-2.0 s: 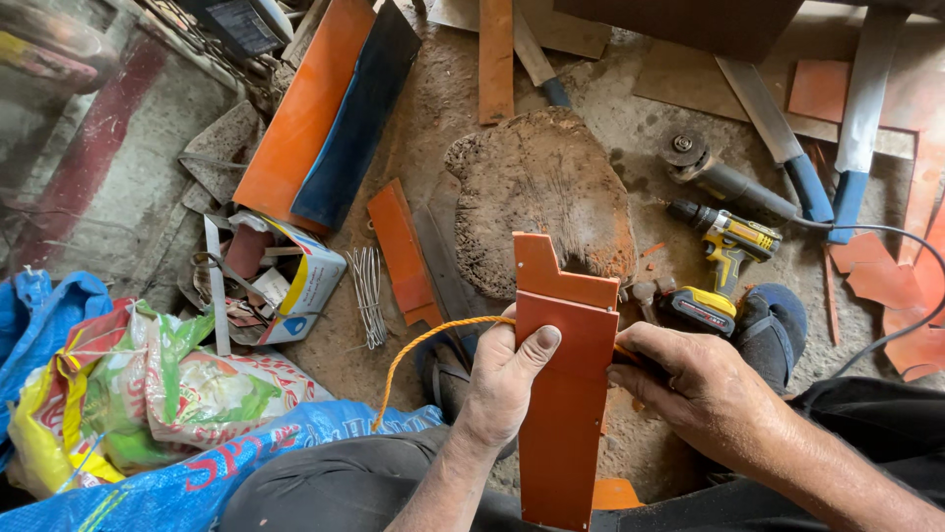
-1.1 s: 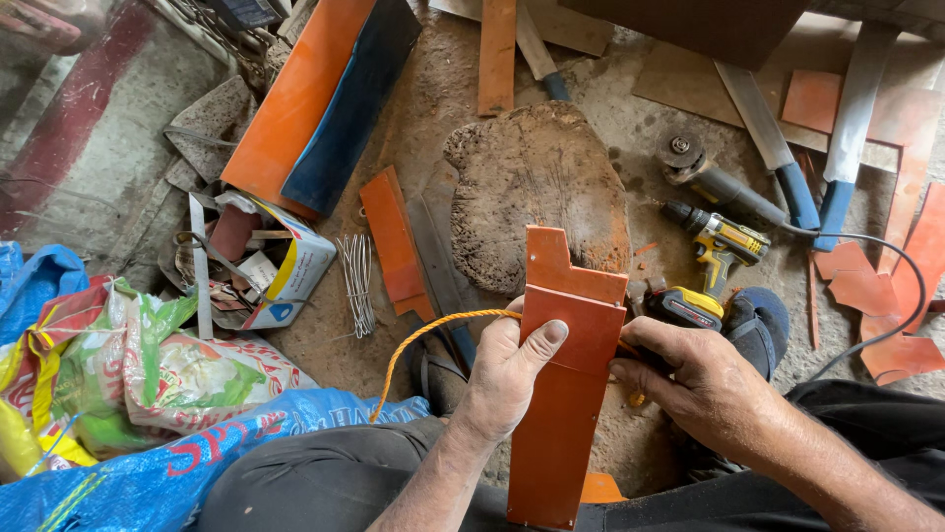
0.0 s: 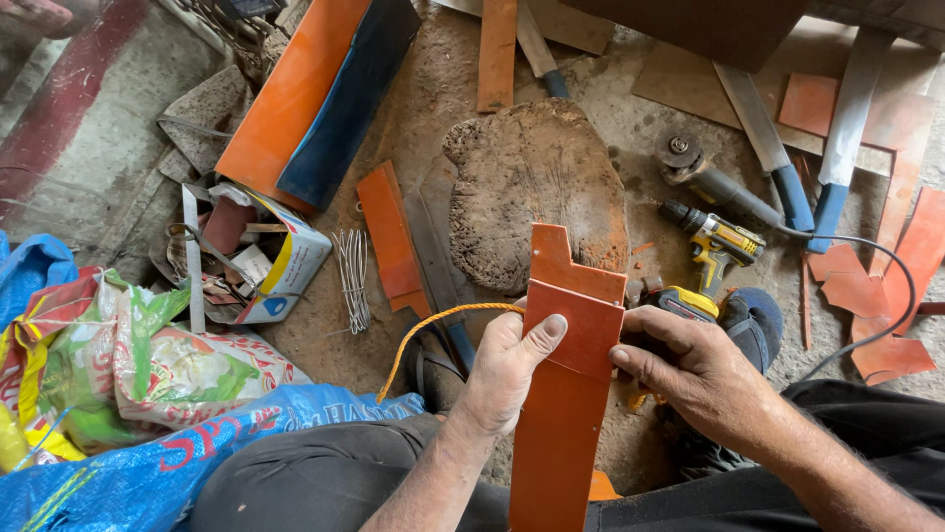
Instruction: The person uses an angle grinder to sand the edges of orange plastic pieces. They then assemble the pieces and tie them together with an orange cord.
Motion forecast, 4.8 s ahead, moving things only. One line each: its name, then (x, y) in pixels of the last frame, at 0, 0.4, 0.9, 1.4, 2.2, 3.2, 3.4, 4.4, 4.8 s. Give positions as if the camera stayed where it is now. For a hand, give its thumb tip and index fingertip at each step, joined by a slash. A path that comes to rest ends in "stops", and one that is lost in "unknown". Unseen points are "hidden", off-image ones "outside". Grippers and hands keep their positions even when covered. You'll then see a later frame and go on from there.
long notched orange plastic piece: (564, 384) (567, 387) (570, 381) (573, 373) (569, 384) (571, 382) (572, 382) (579, 376) (586, 374)
orange cord: (481, 306) (495, 301) (505, 291) (480, 297) (473, 313) (491, 301) (494, 299) (521, 281) (509, 344)
left hand: (553, 317)/(579, 315) (552, 317)/(576, 309) (553, 312)/(576, 306) (558, 305)/(567, 293) (553, 317)/(565, 297) (554, 311)/(568, 299) (550, 315)/(569, 303) (555, 304)/(563, 295) (581, 334)/(592, 296)
right hand: (616, 354)/(601, 337) (614, 368)/(599, 347) (610, 372)/(601, 348) (622, 339)/(610, 326) (623, 336)/(611, 331) (616, 346)/(606, 341) (613, 351)/(602, 345) (598, 351)/(607, 333) (610, 319)/(609, 303)

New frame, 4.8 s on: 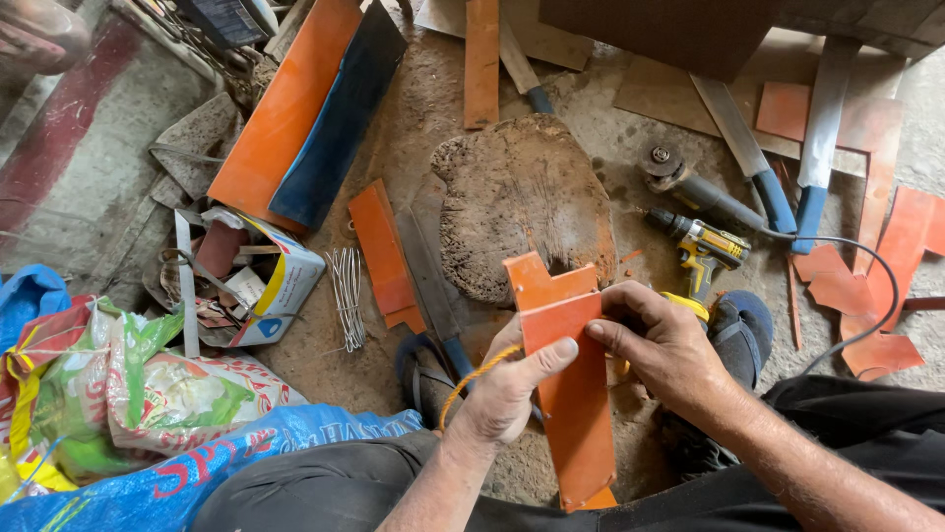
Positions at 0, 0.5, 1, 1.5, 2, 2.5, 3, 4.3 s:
long notched orange plastic piece: (573, 384) (561, 372) (528, 352) (420, 332) (446, 315) (488, 269) (482, 231) (471, 295)
small square orange plastic piece: (564, 331) (541, 326) (555, 328) (632, 283) (604, 363) (609, 357) stops
orange cord: (495, 359) (483, 388) (488, 379) (609, 233) (574, 350) (629, 377) stops
machete with blue handle: (743, 145) (743, 145) (743, 145) (743, 145) (743, 145) (743, 145) (743, 145) (833, 231)
left hand: (565, 345)/(575, 307) (547, 325)/(555, 286) (547, 342)/(511, 288) (471, 339)/(382, 271) (500, 317)/(427, 272) (514, 277)/(425, 207) (490, 232)/(431, 195) (367, 360)/(386, 238)
right hand: (594, 328)/(593, 313) (560, 380)/(561, 279) (549, 374)/(553, 303) (622, 311)/(648, 263) (621, 364)/(608, 329) (633, 335)/(629, 330) (743, 207)/(765, 180) (833, 302)/(834, 289)

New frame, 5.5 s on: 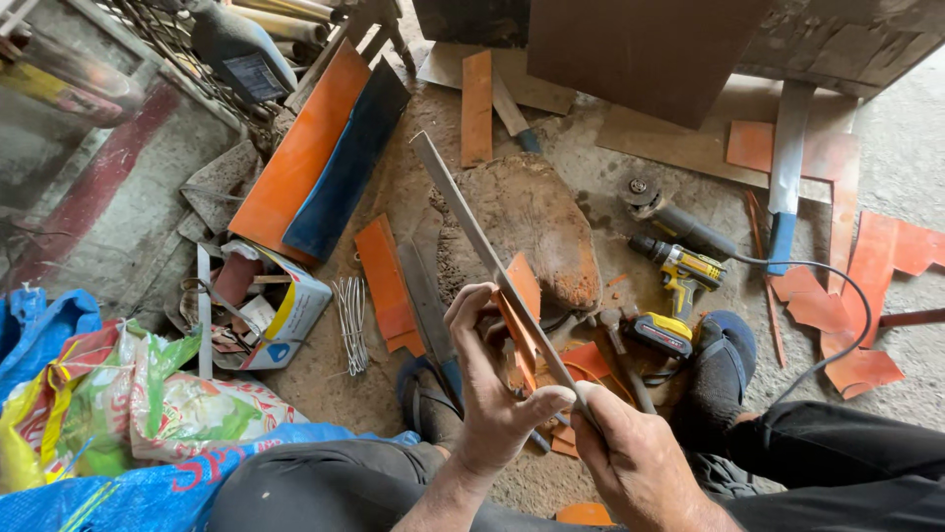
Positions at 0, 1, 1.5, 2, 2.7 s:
machete with blue handle: (502, 273) (510, 255) (525, 258) (507, 247) (507, 275)
left hand: (566, 398)/(487, 281) (540, 384)/(498, 291) (544, 386)/(504, 297) stops
right hand: (576, 426)/(571, 396) (593, 425)/(593, 405) (604, 425)/(600, 398) (604, 437)/(595, 408) (595, 425)/(590, 396)

